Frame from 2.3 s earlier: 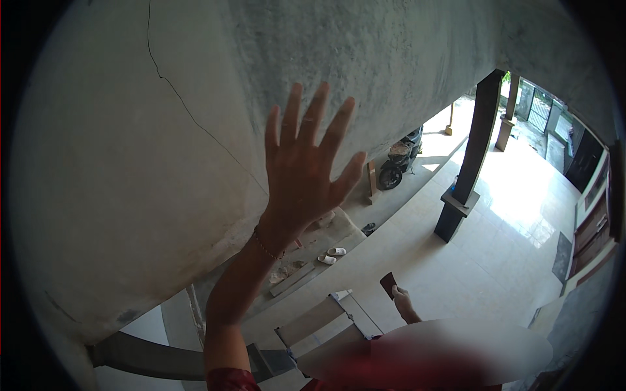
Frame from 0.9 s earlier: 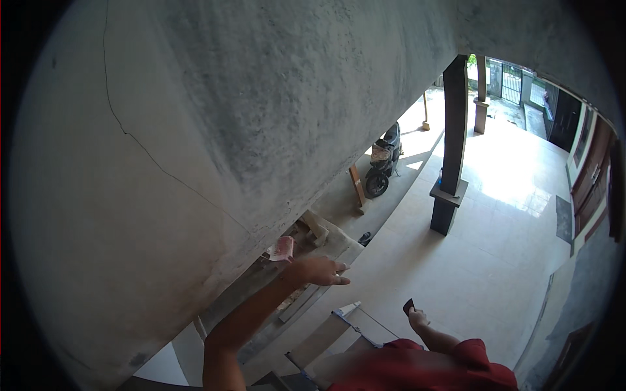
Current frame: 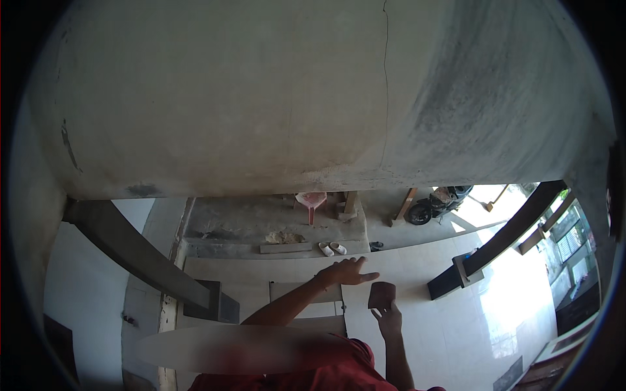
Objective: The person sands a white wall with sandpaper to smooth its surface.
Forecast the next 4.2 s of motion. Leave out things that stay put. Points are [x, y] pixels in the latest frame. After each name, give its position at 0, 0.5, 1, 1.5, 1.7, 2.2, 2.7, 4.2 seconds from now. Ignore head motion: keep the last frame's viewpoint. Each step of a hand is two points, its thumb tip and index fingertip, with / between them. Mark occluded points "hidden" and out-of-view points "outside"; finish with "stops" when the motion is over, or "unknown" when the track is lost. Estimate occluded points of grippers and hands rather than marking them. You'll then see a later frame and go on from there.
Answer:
reddish-brown sandpaper sheet: [381, 295] [302, 286] [254, 319] [265, 317] [268, 317] [265, 315] [231, 302] [150, 193]
left hand: [376, 284]/[365, 266] [295, 284]/[301, 283] [254, 315]/[253, 313] [273, 317]/[269, 315] [275, 318]/[276, 319] [272, 317]/[270, 314] [224, 302]/[224, 300] [146, 189]/[134, 191]
right hand: [395, 300]/[385, 298] [322, 290]/[324, 283] [319, 311]/[322, 286] [321, 315]/[333, 301] [316, 307]/[321, 282] [315, 313]/[320, 287] [313, 313]/[320, 285] [298, 291]/[309, 289]

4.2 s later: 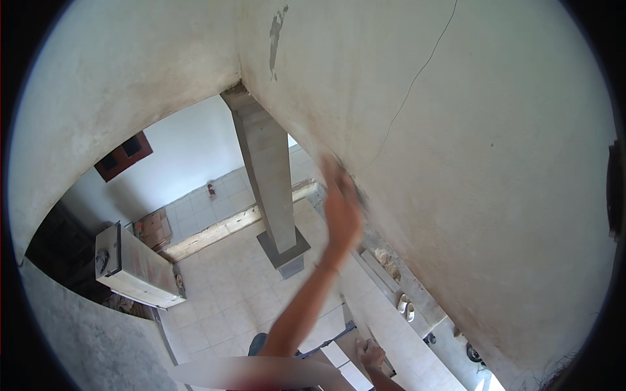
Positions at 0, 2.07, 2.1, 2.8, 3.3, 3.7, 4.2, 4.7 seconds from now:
reddish-brown sandpaper sheet: [344, 180] [299, 145] [316, 163] [262, 112] [260, 117] [289, 144] [307, 193] [319, 327]
left hand: [345, 174]/[327, 157] [303, 142]/[301, 142] [314, 154]/[310, 150] [261, 103]/[266, 110] [265, 106]/[266, 108] [287, 141]/[299, 144] [305, 177]/[302, 166] [316, 317]/[317, 317]
right hand: [357, 342]/[365, 347] [354, 340]/[362, 345] [356, 340]/[365, 345] [350, 341]/[358, 345] [353, 344]/[360, 348] [359, 342]/[364, 347] [361, 343]/[365, 348] [329, 338]/[331, 316]

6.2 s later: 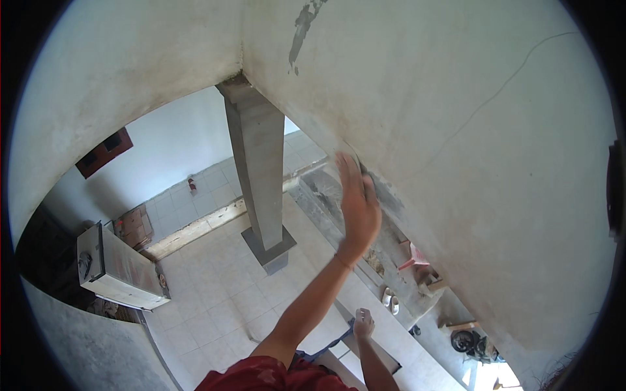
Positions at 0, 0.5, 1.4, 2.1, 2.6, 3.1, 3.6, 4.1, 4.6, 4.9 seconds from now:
reddish-brown sandpaper sheet: [359, 171] [356, 162] [293, 113] [378, 190] [357, 170] [307, 122] [276, 102] [286, 114] [317, 141] [266, 88]
left hand: [363, 174]/[342, 155] [363, 170]/[336, 145] [300, 106]/[289, 99] [390, 213]/[369, 181] [364, 175]/[339, 149] [315, 115]/[308, 120] [273, 95]/[288, 107] [287, 108]/[291, 112] [324, 146]/[307, 129] [268, 85]/[279, 96]
right hand: [357, 312]/[359, 310] [355, 317]/[354, 317] [349, 316]/[348, 320] [357, 314]/[357, 320] [355, 316]/[356, 320] [354, 314]/[352, 318] stops

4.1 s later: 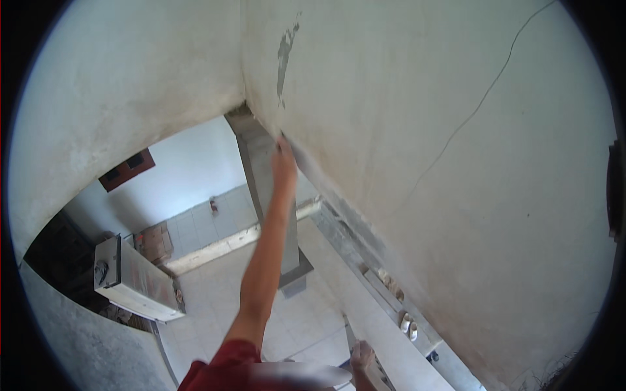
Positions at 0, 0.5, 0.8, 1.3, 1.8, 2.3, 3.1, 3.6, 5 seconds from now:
reddish-brown sandpaper sheet: [282, 144] [305, 172] [262, 118] [310, 175] [347, 218] [353, 202] [300, 166] [290, 145] [285, 154]
left hand: [281, 138]/[288, 141] [309, 178]/[297, 160] [263, 116]/[277, 125] [308, 177]/[300, 164] [356, 236]/[338, 207] [360, 218]/[342, 183] [303, 165]/[289, 149] [292, 139]/[288, 136] [279, 149]/[288, 149]

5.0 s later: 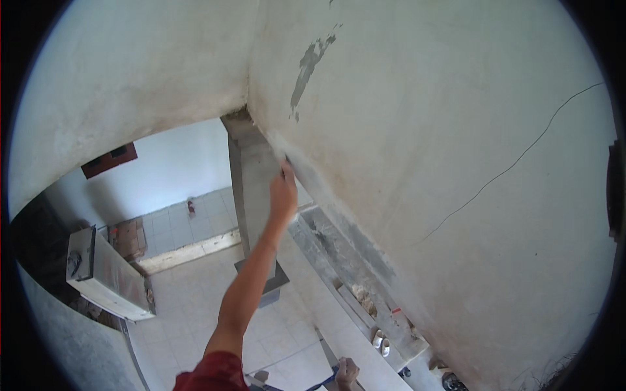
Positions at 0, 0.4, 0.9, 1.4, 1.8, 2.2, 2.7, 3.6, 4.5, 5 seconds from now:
reddish-brown sandpaper sheet: [285, 167] [266, 137] [282, 172] [281, 165] [279, 158] [277, 163] [269, 154] [251, 126] [244, 119] [279, 330]
left hand: [281, 161]/[287, 162] [267, 129]/[274, 144] [280, 162]/[285, 164] [281, 162]/[281, 157] [277, 144]/[280, 142] [276, 155]/[277, 152] [268, 135]/[274, 134] [251, 117]/[261, 121] [246, 109]/[249, 118] [279, 317]/[277, 326]

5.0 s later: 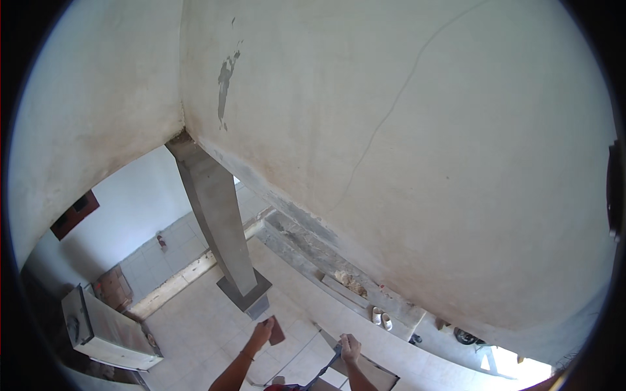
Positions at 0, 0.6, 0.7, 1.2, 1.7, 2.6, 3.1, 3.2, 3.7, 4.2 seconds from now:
reddish-brown sandpaper sheet: [275, 330] [343, 344] [364, 345] [379, 358] [377, 358] [411, 360] [537, 369] [553, 360] [567, 321] [473, 335]
left hand: [271, 318]/[272, 327] [323, 322]/[319, 305] [280, 247]/[269, 230] [262, 215]/[255, 204] [210, 154]/[203, 149] [267, 284]/[266, 283] [300, 315]/[300, 310] [309, 313]/[308, 309] [305, 314]/[305, 312] [293, 317]/[290, 313]
right hand: [344, 335]/[340, 337] [344, 346]/[342, 338] [358, 347]/[358, 340] [372, 354]/[381, 348] [368, 359]/[376, 352] [417, 360]/[416, 354] [534, 371]/[544, 364] [550, 355]/[561, 345] [554, 312]/[576, 305] [454, 329]/[479, 322]

